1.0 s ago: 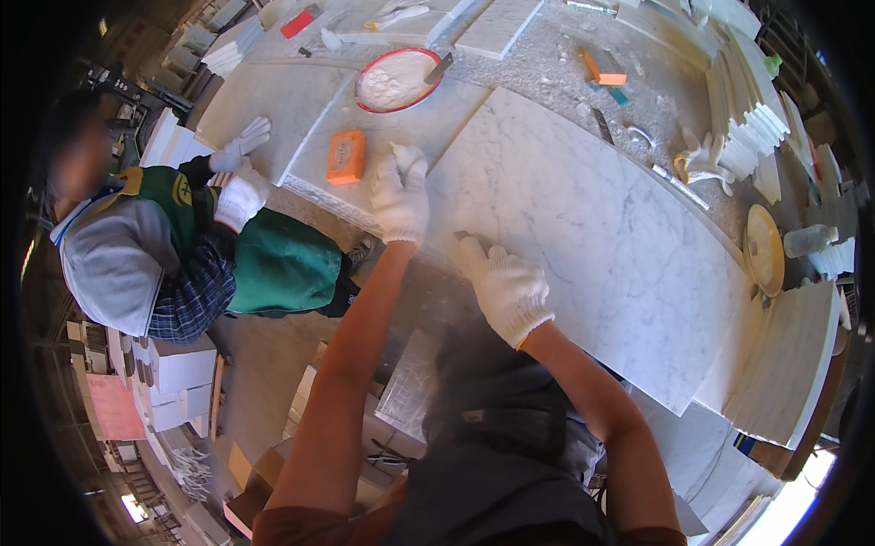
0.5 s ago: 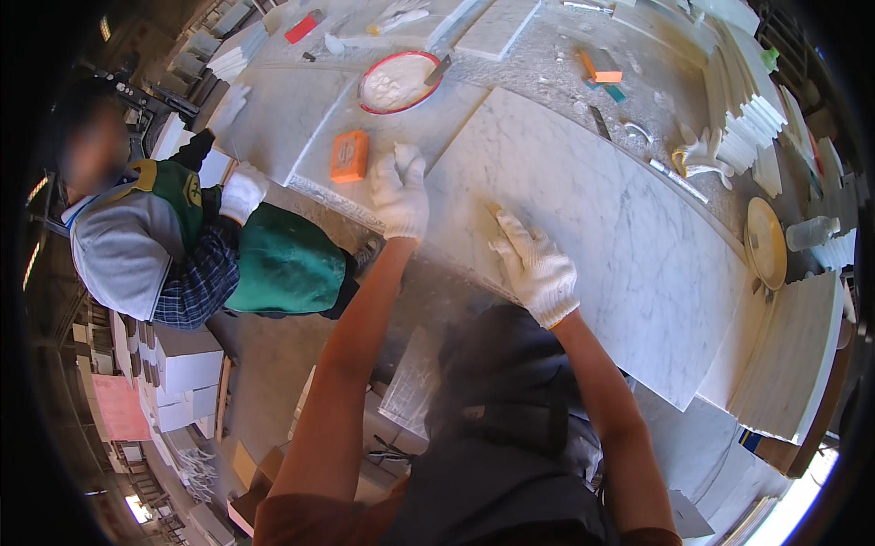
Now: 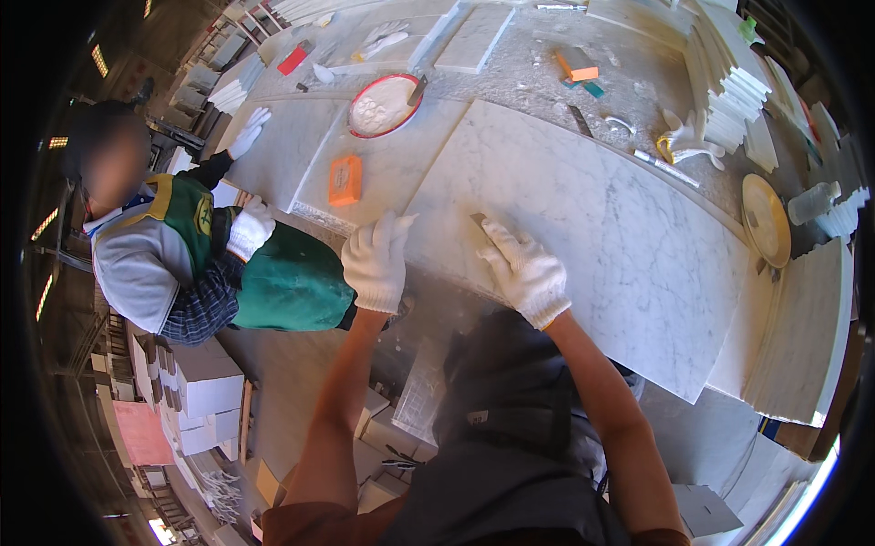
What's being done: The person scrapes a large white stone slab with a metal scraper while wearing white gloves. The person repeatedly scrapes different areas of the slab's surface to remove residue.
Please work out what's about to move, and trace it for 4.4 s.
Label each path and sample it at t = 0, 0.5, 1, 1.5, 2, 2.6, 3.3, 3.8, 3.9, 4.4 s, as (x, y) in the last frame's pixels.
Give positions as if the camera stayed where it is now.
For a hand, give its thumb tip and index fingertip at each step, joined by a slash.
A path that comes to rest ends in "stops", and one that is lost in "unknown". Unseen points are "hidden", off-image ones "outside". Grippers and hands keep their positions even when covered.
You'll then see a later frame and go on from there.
flat metal scraper blade: (483, 222) (481, 223) (481, 223) (480, 222) (480, 222) (480, 221) (481, 223) (481, 221) (481, 221) (516, 213)
small translucent glue bottle: (398, 228) (405, 235) (414, 232) (415, 232) (415, 231) (414, 235) (415, 242) (415, 242) (415, 241) (394, 194)
left hand: (399, 230)/(389, 211) (402, 234)/(400, 221) (405, 231)/(407, 219) (404, 235)/(410, 217) (403, 235)/(410, 215) (401, 235)/(408, 218) (402, 243)/(410, 225) (401, 241)/(410, 226) (401, 240)/(408, 225) (404, 200)/(389, 187)
right hand: (486, 254)/(491, 227) (484, 254)/(491, 227) (483, 253)/(487, 224) (484, 254)/(487, 224) (483, 252)/(486, 223) (484, 253)/(487, 223) (483, 253)/(489, 225) (483, 254)/(489, 226) (484, 254)/(490, 225) (517, 241)/(526, 207)

